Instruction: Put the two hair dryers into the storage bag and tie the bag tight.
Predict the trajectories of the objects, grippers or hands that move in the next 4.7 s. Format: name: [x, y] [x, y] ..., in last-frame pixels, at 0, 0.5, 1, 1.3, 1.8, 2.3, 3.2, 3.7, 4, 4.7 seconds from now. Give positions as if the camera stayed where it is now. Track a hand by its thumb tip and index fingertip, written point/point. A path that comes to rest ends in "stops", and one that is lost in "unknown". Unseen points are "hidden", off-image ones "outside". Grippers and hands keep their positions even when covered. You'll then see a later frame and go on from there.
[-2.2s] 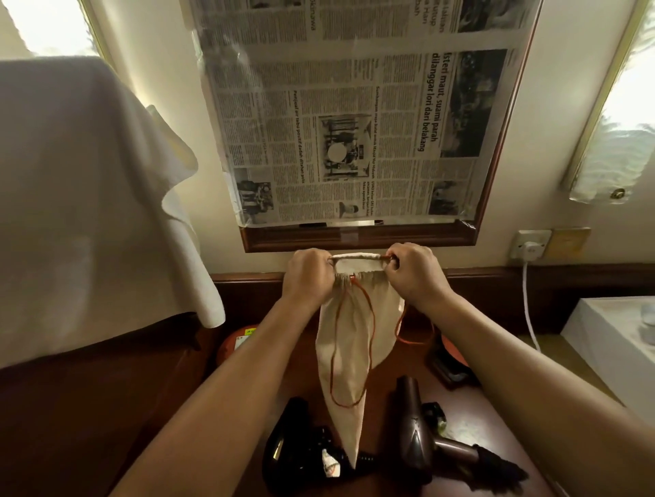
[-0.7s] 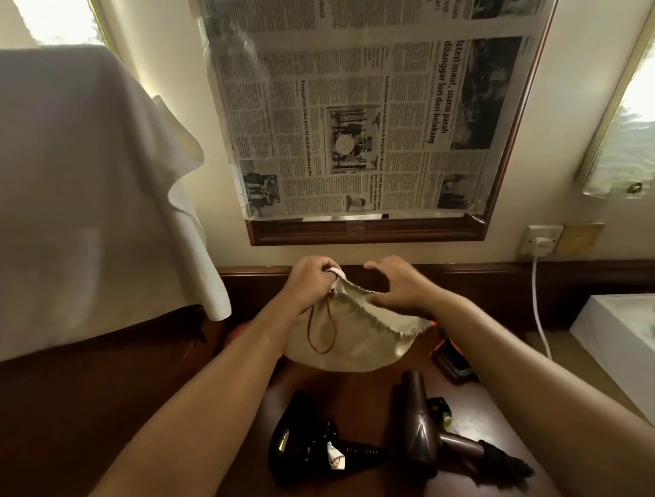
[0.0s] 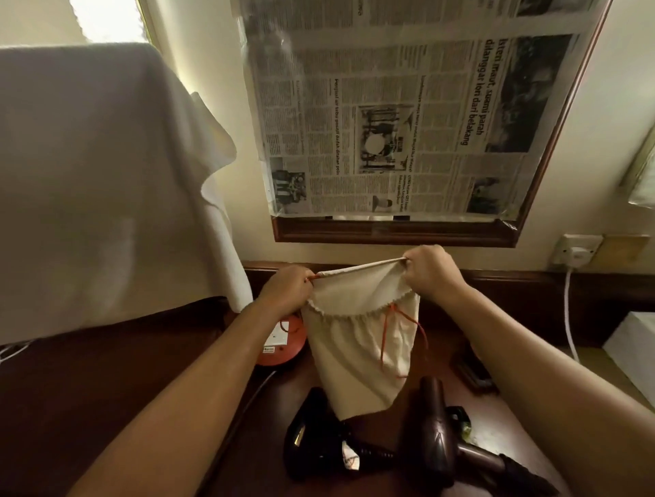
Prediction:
cream drawstring storage bag: [360, 336] [390, 333] [374, 331] [377, 315] [379, 317] [375, 328] [378, 317] [383, 299] [381, 339] [380, 368]
left hand: [307, 283]/[314, 288] [350, 273]/[349, 279] [316, 277]/[324, 270] [296, 272]/[300, 272] [299, 269]/[307, 271] [298, 281]/[306, 283] [311, 275]/[317, 273] [317, 277]/[319, 269] [316, 352]/[322, 343] [324, 402]/[328, 384]
right hand: [413, 271]/[411, 279] [395, 281]/[388, 286] [441, 277]/[426, 279] [463, 272]/[449, 273] [465, 277]/[454, 277] [451, 286]/[443, 285] [453, 275]/[444, 275] [449, 269]/[446, 266] [444, 357]/[438, 357] [454, 425]/[451, 396]

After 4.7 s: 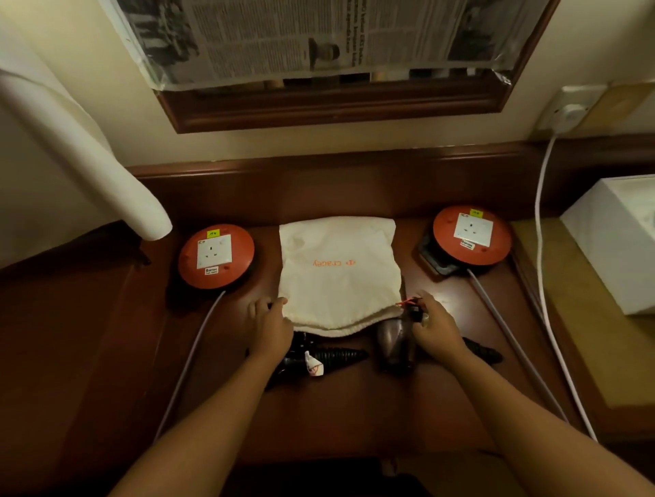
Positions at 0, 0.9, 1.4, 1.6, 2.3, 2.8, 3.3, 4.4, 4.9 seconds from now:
metallic brown hair dryer: [402, 340] [406, 333] [411, 330] [410, 329] [417, 336] [415, 338] [415, 344] [362, 341] [335, 355]
left hand: [281, 319]/[283, 300] [412, 339]/[381, 318] [420, 340]/[385, 320] [415, 345]/[386, 321] [419, 351]/[391, 327] [419, 352]/[389, 327] [416, 356]/[398, 334] [309, 326]/[308, 312] [293, 294]/[297, 299]
right hand: [417, 324]/[415, 295] [443, 359]/[435, 328] [444, 357]/[438, 326] [436, 321]/[438, 315] [440, 336]/[447, 322] [441, 375]/[437, 335] [441, 380]/[444, 332] [398, 368]/[390, 323] [373, 376]/[366, 331]

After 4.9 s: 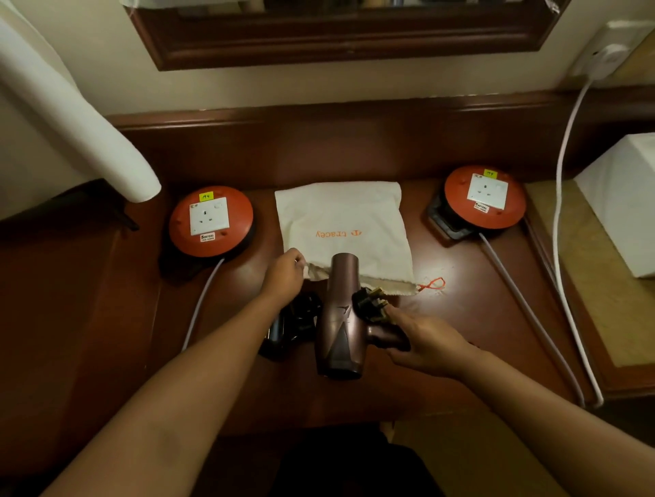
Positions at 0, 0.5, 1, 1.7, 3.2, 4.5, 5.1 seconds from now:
cream drawstring storage bag: [344, 234] [338, 242] [339, 246] [333, 244] [342, 232] stops
metallic brown hair dryer: [348, 323] [348, 336] [329, 345] [313, 342] hidden hidden hidden
left hand: [299, 261]/[303, 266] [306, 260]/[308, 262] [299, 259]/[298, 261] [294, 272]/[298, 271] [307, 279]/[309, 277] [277, 292]/[286, 268] [276, 289]/[281, 273]
right hand: [389, 343]/[382, 297] [392, 357]/[379, 314] [374, 357]/[357, 313] [353, 353]/[339, 310] [375, 282]/[382, 271] [390, 282]/[392, 268] [390, 284]/[402, 260]

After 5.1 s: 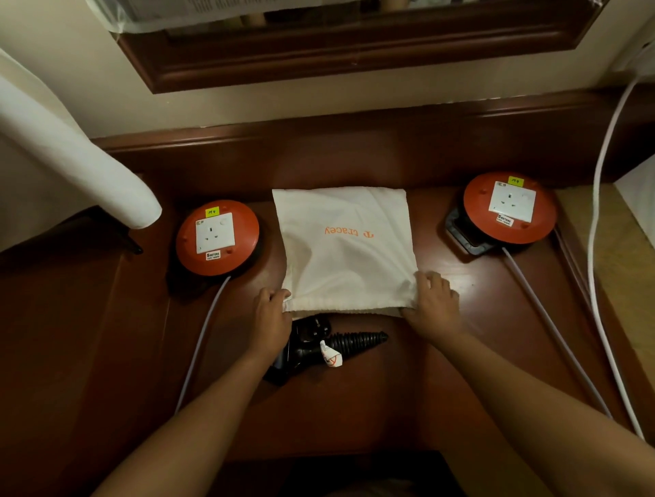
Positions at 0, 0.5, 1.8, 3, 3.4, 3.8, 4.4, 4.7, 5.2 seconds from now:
cream drawstring storage bag: [347, 249] [346, 248] [350, 258] [350, 258] [354, 252] [353, 251] [351, 241] [346, 240] [336, 240]
black hair dryer: [304, 347] [304, 347] [306, 339] [348, 369] [353, 354] [340, 350] [327, 312] [324, 303] [317, 312]
left hand: [281, 313]/[287, 294] [279, 299]/[284, 287] [285, 339]/[265, 318] [287, 308]/[288, 309] [300, 312]/[300, 304] [295, 292]/[303, 281] [294, 285]/[298, 276] [285, 302]/[287, 280] [266, 322]/[264, 286]
right hand: [402, 307]/[415, 280] [366, 280]/[352, 247] [327, 377]/[329, 317] [377, 424]/[374, 370] [387, 404]/[385, 352] [376, 390]/[368, 340] [359, 335]/[352, 292] [349, 318]/[348, 279] [346, 320]/[335, 283]

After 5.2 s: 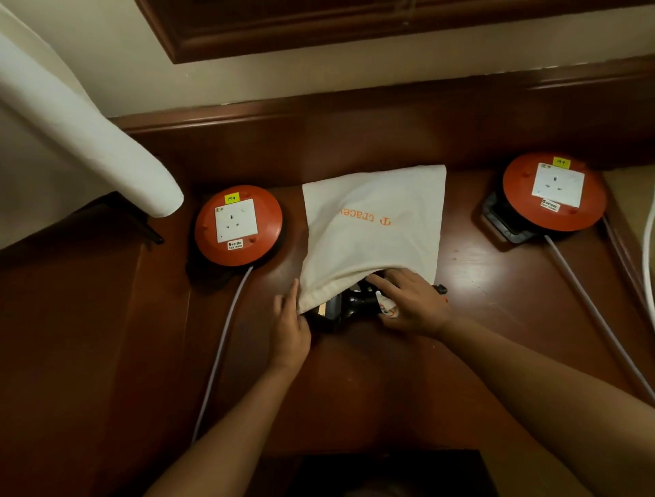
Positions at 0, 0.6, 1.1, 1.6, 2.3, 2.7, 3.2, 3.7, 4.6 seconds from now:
cream drawstring storage bag: [372, 227] [361, 232] [363, 233] [371, 241] [376, 242] [407, 242] [410, 243] [408, 250] [417, 263]
black hair dryer: [348, 304] [360, 280] [373, 283] [408, 305] hidden hidden hidden hidden hidden
left hand: [296, 315]/[292, 278] [309, 323]/[315, 300] [316, 336]/[310, 309] [376, 335]/[383, 300] [375, 310]/[384, 281] [391, 307]/[411, 283] [327, 313]/[327, 307] [311, 305]/[317, 305] [288, 339]/[291, 365]
right hand: [381, 313]/[368, 274] [355, 287]/[369, 258] [370, 296]/[384, 280] [440, 314]/[439, 308] [460, 321]/[458, 328] [480, 335]/[485, 344] [481, 328]/[477, 334] [510, 322]/[515, 339] [531, 326]/[533, 339]

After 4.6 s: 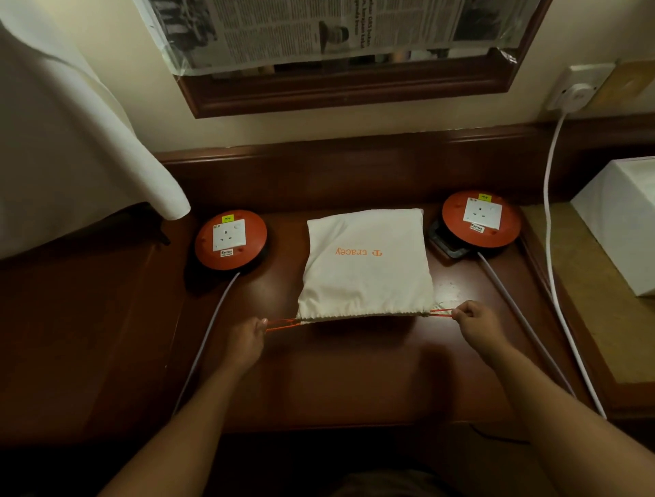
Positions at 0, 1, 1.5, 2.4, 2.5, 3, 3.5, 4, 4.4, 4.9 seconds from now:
cream drawstring storage bag: [366, 264] [365, 269] [360, 262] [353, 266] [354, 271] stops
left hand: [261, 320]/[261, 339] [314, 336]/[308, 324] [291, 303]/[294, 306] [257, 305]/[263, 307] [260, 311]/[265, 313] [284, 351]/[275, 332] [323, 327]/[324, 326] [319, 330]/[322, 323] [329, 332]/[322, 315] [319, 320]/[317, 322]
right hand: [453, 312]/[454, 322] [413, 329]/[413, 327] [417, 294]/[411, 297] [456, 294]/[452, 304] [453, 300]/[448, 309] [423, 344]/[424, 327] [385, 328]/[385, 327] [392, 319]/[386, 323] stops

